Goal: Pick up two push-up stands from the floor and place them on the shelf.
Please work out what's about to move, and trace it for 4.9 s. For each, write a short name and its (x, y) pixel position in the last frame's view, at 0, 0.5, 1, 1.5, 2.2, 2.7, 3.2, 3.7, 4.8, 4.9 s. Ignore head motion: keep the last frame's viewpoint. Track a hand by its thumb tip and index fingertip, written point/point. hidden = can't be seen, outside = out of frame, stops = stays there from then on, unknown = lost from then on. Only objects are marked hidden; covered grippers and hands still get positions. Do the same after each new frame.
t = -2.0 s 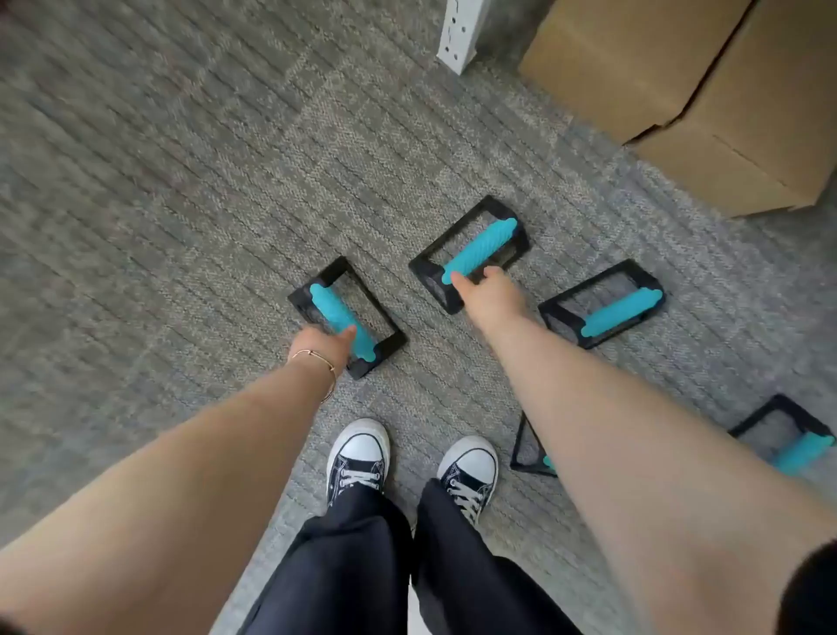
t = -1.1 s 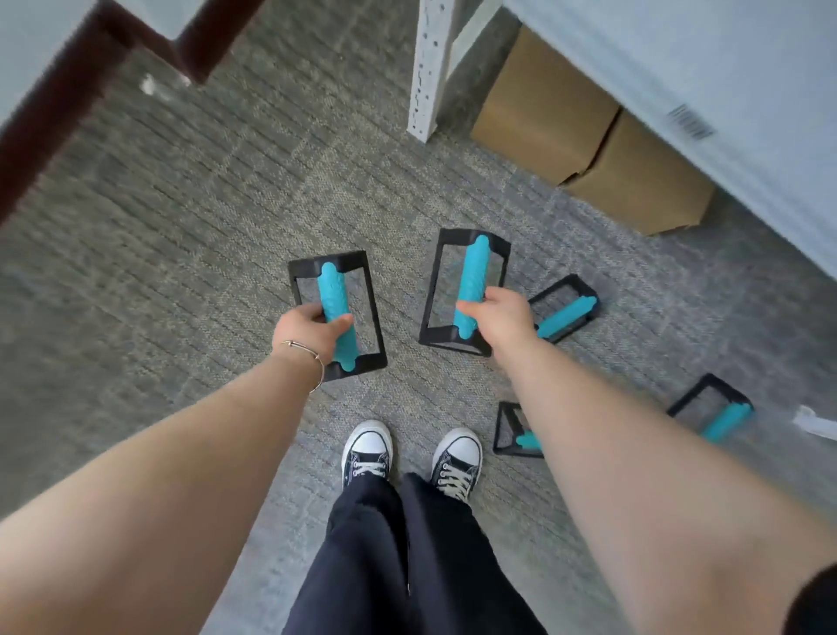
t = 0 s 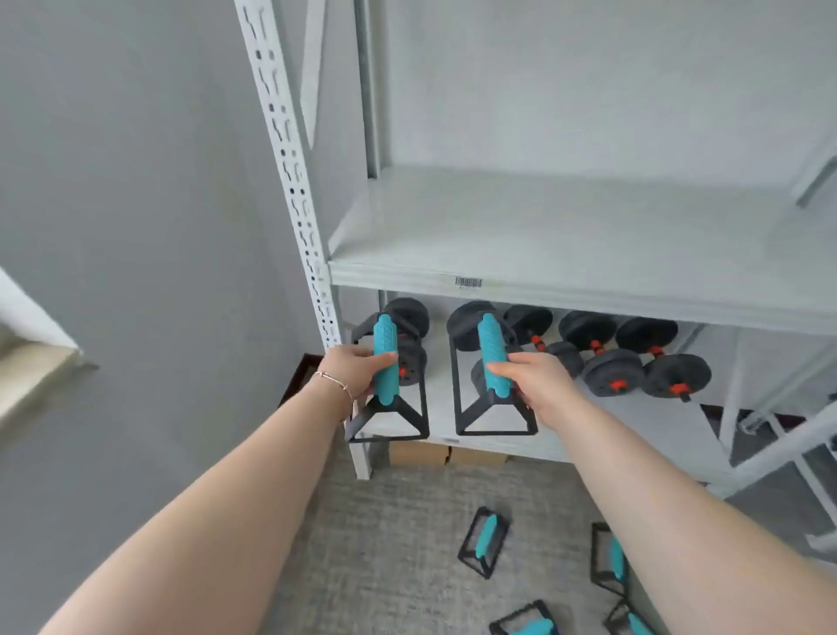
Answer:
black push-up stand with teal grip: (388, 373) (423, 243) (422, 196) (414, 187) (420, 199) stops
black push-up stand with teal grip: (493, 371) (518, 256) (497, 205) (482, 198) stops
left hand: (400, 351)/(386, 357) (435, 214)/(419, 221) (432, 174)/(424, 182) (421, 162)/(417, 170) (422, 184)/(412, 182) (477, 269)/(463, 242) (548, 452)/(532, 423) (529, 520)/(507, 495) (492, 552)/(476, 536) (491, 550)/(477, 534)
right hand: (486, 369)/(489, 367) (516, 243)/(520, 246) (489, 192)/(495, 197) (479, 186)/(482, 191) (482, 189)/(496, 188) (521, 280)/(536, 259) (615, 460)/(624, 438) (599, 571)/(614, 562) (526, 619)/outside (526, 619)/outside

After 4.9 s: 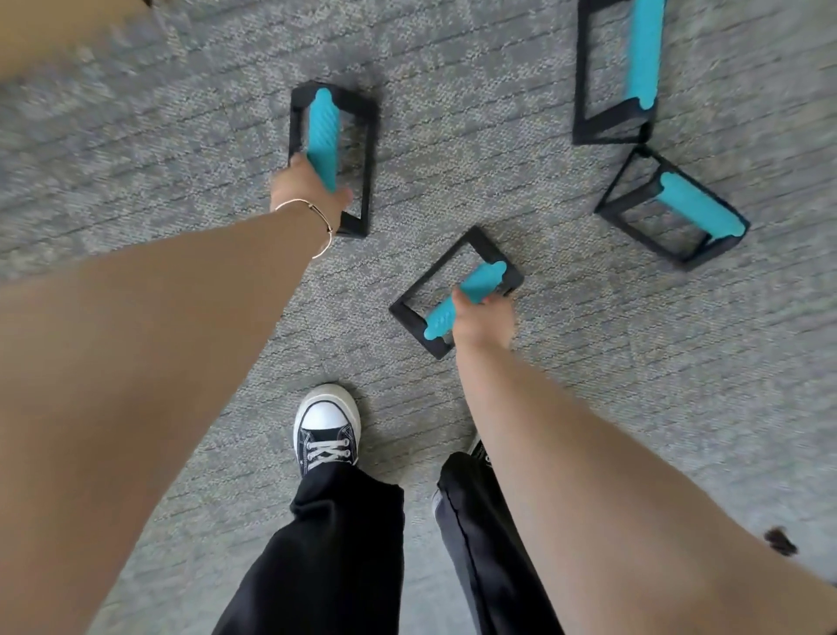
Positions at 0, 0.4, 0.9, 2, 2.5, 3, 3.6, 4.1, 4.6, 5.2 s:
black push-up stand with teal grip: (331, 157) (343, 226) hidden hidden hidden hidden hidden hidden hidden hidden
black push-up stand with teal grip: (458, 293) (481, 302) hidden hidden hidden hidden hidden hidden hidden hidden
left hand: (349, 192)/(307, 169) (349, 247)/(320, 211) unknown
right hand: (457, 287)/(478, 301) (480, 286)/(493, 296) unknown

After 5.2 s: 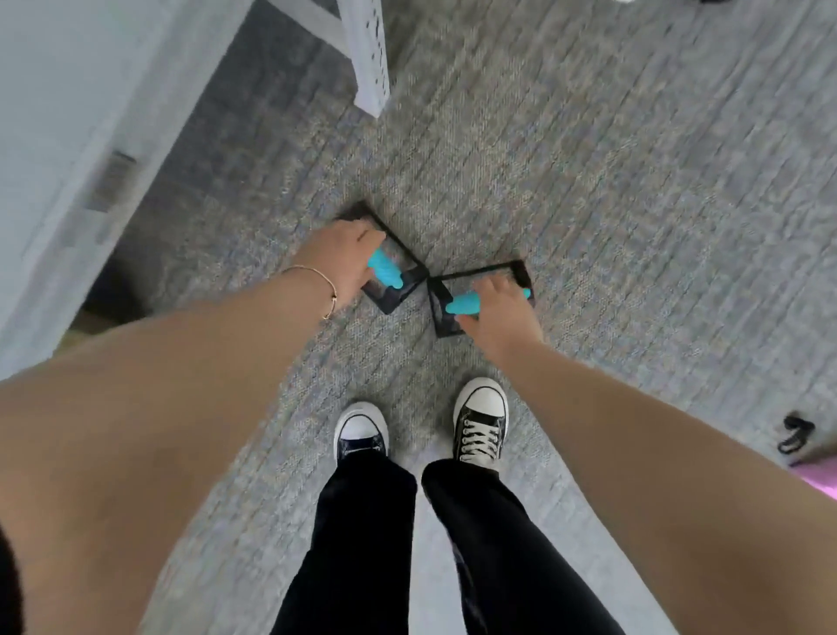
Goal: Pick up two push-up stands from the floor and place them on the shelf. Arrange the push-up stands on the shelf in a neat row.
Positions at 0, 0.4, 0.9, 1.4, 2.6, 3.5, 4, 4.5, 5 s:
black push-up stand with teal grip: (382, 261) (373, 256) (370, 285) (308, 378) hidden hidden hidden hidden hidden
black push-up stand with teal grip: (480, 299) (482, 297) (493, 303) outside hidden hidden hidden hidden hidden
left hand: (368, 271)/(376, 236) (369, 274)/(389, 256) (387, 297)/(391, 268) (437, 263)/(254, 180) unknown
right hand: (461, 315)/(476, 286) (470, 318)/(467, 284) (490, 311)/(506, 290) unknown

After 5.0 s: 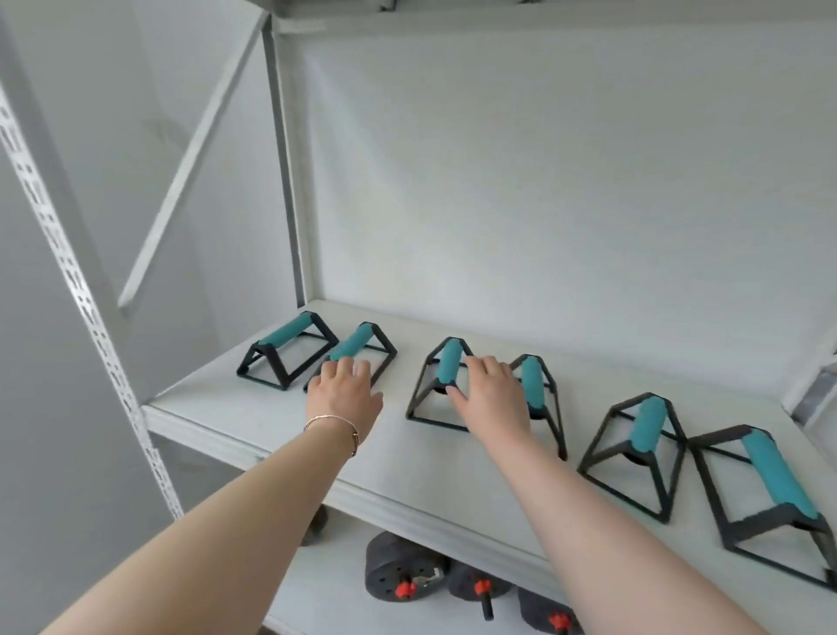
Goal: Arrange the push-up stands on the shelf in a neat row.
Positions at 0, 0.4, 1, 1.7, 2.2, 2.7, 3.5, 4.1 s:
black push-up stand with teal grip: (286, 347) (286, 347) (299, 343) (312, 322) (319, 317) (336, 310) (345, 309) (344, 309)
black push-up stand with teal grip: (356, 351) (356, 351) (357, 348) (385, 337) (391, 333) (408, 326) stops
left hand: (376, 388)/(361, 367) (284, 353)/(277, 339) (299, 330)/(296, 317) (302, 308)/(318, 300) (319, 306)/(328, 297) (335, 299)/(343, 291) (346, 298)/(354, 290) (346, 298)/(354, 291)
right hand: (447, 394)/(467, 374) (335, 349)/(362, 338) (338, 333)/(368, 333) (380, 328)/(390, 320) (382, 319)/(390, 313) (402, 313)/(405, 307) (405, 311)/(410, 304) (405, 311)/(411, 302)

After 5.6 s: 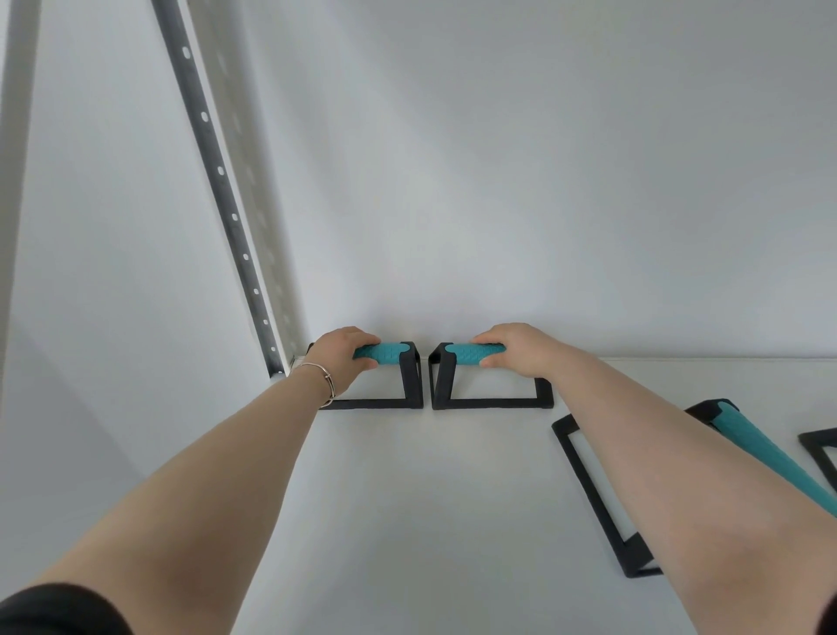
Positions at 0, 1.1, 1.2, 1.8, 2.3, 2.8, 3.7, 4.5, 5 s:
black push-up stand with teal grip: (617, 491) (617, 491) (617, 491) (639, 475) (607, 474) (403, 465) (349, 446) (357, 442) (359, 441)
black push-up stand with teal grip: (765, 456) (765, 456) (765, 456) (725, 470) (719, 469) (597, 449) (511, 441) stops
left hand: (373, 357)/(377, 339) (585, 418)/(555, 368) (618, 425)/(580, 379) (677, 459)/(619, 438) (633, 461)/(601, 430) (411, 456)/(426, 428) (342, 430)/(363, 401) (352, 427)/(372, 399) (354, 426)/(373, 398)
right hand: (485, 360)/(476, 338) (684, 407)/(709, 375) (708, 421)/(729, 393) (737, 456)/(760, 458) (738, 457)/(741, 446) (606, 446)/(585, 416) (506, 431)/(492, 398) stops

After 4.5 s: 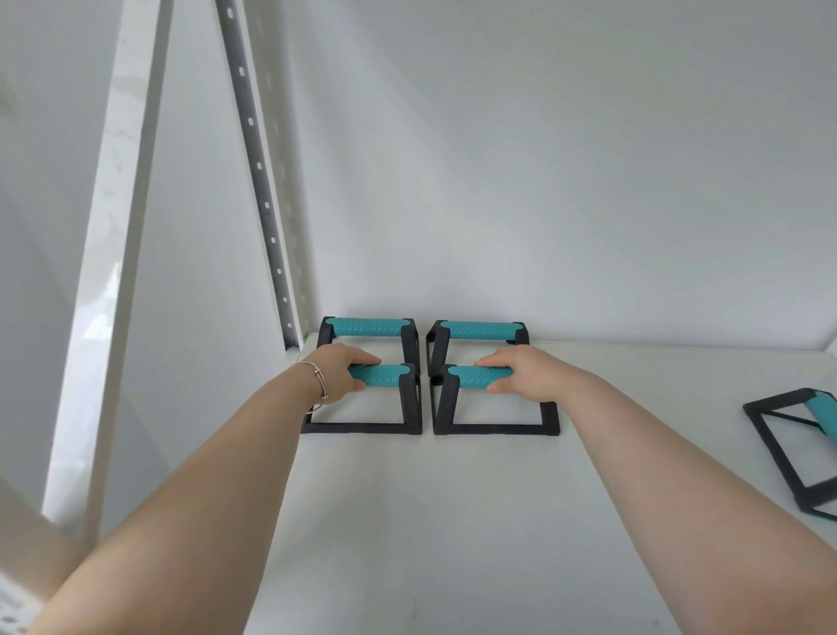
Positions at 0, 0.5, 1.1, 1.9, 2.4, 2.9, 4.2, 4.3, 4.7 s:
black push-up stand with teal grip: (364, 395) (365, 394) (367, 393) (346, 377) stops
black push-up stand with teal grip: (800, 445) (800, 445) (800, 445) (800, 445) (800, 445) (801, 454) (416, 492) (383, 490) (343, 482)
black push-up stand with teal grip: outside outside outside outside outside outside (612, 506) (582, 505) (526, 490)
left hand: (360, 380)/(378, 359) (362, 378)/(378, 359) (361, 381)/(376, 359) (556, 384)/(534, 361) (814, 405)/(770, 379) outside/(815, 411) (440, 488)/(460, 451) (402, 484)/(424, 448) (352, 472)/(378, 437)
right hand: (491, 386)/(479, 362) (490, 384)/(477, 362) (490, 384)/(479, 360) (637, 382)/(661, 362) outside outside (599, 489)/(572, 453) (565, 487)/(542, 449) (511, 474)/(493, 436)

